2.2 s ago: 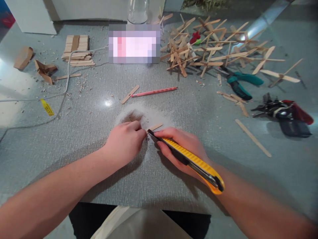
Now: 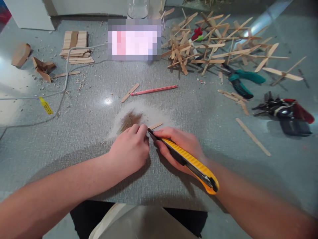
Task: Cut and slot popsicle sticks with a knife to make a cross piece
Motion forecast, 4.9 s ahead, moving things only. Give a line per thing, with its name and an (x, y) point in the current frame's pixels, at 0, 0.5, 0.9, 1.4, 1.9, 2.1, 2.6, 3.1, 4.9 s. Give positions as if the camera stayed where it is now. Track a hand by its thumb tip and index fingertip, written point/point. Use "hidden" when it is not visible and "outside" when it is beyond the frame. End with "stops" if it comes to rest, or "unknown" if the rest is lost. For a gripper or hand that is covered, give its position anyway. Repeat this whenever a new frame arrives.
yellow and black utility knife: (183, 158) (179, 163) (191, 157) (186, 156) (193, 155) (194, 154) (191, 153) (190, 152) (186, 153)
left hand: (146, 142)/(141, 146) (148, 141)/(141, 144) (150, 142)/(142, 144) (146, 138)/(140, 143) (148, 140)/(157, 126) stops
right hand: (159, 142)/(153, 139) (156, 146)/(153, 144) (164, 141)/(160, 137) (163, 141)/(158, 138) (163, 142)/(159, 139) (165, 140)/(160, 138) (163, 142)/(158, 139) (163, 142)/(157, 139) (159, 142)/(156, 143)

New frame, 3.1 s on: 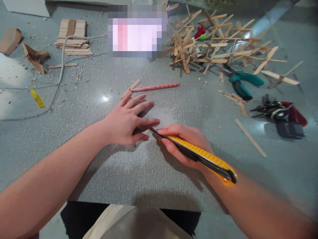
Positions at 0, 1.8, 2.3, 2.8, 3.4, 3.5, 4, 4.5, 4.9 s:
yellow and black utility knife: (193, 152) (189, 153) (190, 153) (190, 153) (191, 157) (190, 157) (204, 148) (238, 153) (205, 150)
left hand: (147, 138)/(158, 124) (146, 138)/(158, 124) (146, 137)/(158, 124) (146, 137)/(157, 124) (146, 137)/(157, 124) (146, 138)/(157, 124) (152, 145)/(156, 116) (145, 125)/(156, 120) (147, 119)/(148, 121)

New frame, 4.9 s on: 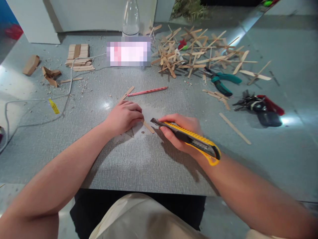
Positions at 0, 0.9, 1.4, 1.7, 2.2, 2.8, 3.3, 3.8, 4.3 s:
yellow and black utility knife: (186, 137) (177, 139) (174, 138) (181, 139) (196, 142) (196, 141) (194, 140) (192, 138) (178, 137)
wooden popsicle stick: (147, 125) (146, 127) (145, 127) (145, 128) (145, 136) (146, 130) (147, 130) (147, 129) (143, 129)
left hand: (142, 118)/(144, 120) (142, 121)/(142, 124) (142, 122)/(142, 124) (143, 128)/(141, 128) (138, 134)/(152, 133) (140, 132)/(152, 130) (138, 133)/(152, 130) (140, 130)/(151, 126) (139, 135)/(152, 123)
right hand: (161, 128)/(159, 125) (155, 133)/(150, 129) (153, 133)/(149, 129) (157, 131)/(153, 127) (166, 131)/(160, 129) (166, 132)/(158, 130) (160, 133)/(158, 131) (157, 133)/(155, 130) (152, 131)/(148, 131)

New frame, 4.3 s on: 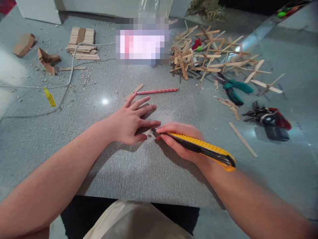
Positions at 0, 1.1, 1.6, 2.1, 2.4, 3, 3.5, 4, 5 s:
yellow and black utility knife: (194, 145) (187, 153) (186, 154) (185, 154) (185, 154) (185, 155) (185, 157) (188, 153) (185, 153)
right hand: (162, 136)/(158, 136) (158, 139)/(153, 140) unknown

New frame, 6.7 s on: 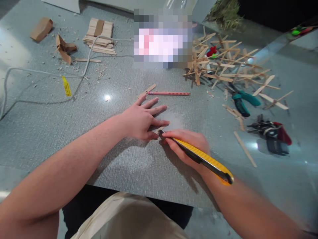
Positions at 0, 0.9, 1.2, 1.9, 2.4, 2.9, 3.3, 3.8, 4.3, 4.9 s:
yellow and black utility knife: (195, 155) (201, 154) (219, 149) (216, 140) (215, 141) (214, 142) (214, 143) (215, 143) (215, 144) (202, 143)
left hand: (156, 138)/(167, 125) (155, 138)/(167, 124) (159, 140)/(166, 123) (166, 117)/(149, 125) (151, 112)/(173, 89) (162, 105)/(164, 89) (151, 106)/(161, 100) (146, 74)/(185, 94) (165, 131)/(166, 111) (156, 141)/(165, 119)
right hand: (167, 139)/(162, 139) (171, 138)/(167, 138) (182, 132)/(177, 134) (186, 124)/(185, 128) (186, 123)/(185, 127) (185, 124)/(185, 128) (185, 126)/(184, 125) (184, 126)/(186, 121) (183, 127)/(184, 125) (171, 135)/(167, 132)

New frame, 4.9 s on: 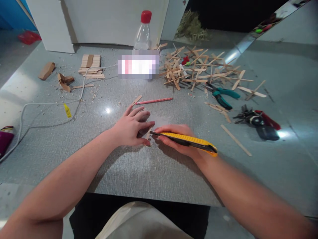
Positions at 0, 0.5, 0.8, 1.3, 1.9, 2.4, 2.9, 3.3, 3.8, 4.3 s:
yellow and black utility knife: (185, 141) (183, 142) (183, 141) (183, 143) (185, 140) (189, 141) (190, 141) (185, 144) (184, 144) (189, 132)
wooden popsicle stick: (149, 135) (148, 135) (148, 135) (149, 135) (149, 135) (150, 138) (155, 136) (152, 134) (153, 133) (155, 131)
left hand: (149, 146)/(154, 125) (149, 145)/(154, 125) (149, 145)/(154, 125) (149, 145)/(154, 125) (151, 146)/(153, 125) (151, 133)/(149, 129) (145, 128)/(148, 130) (143, 132)/(144, 135) (142, 131)/(145, 133) (133, 89)/(131, 80)
right hand: (159, 138)/(155, 136) (158, 138)/(154, 136) (157, 138)/(154, 136) (158, 139)/(154, 138) (159, 135)/(157, 134) (162, 132)/(160, 131) (163, 132)/(161, 130) (160, 135)/(157, 134) (159, 135)/(157, 135) (165, 126)/(161, 129)

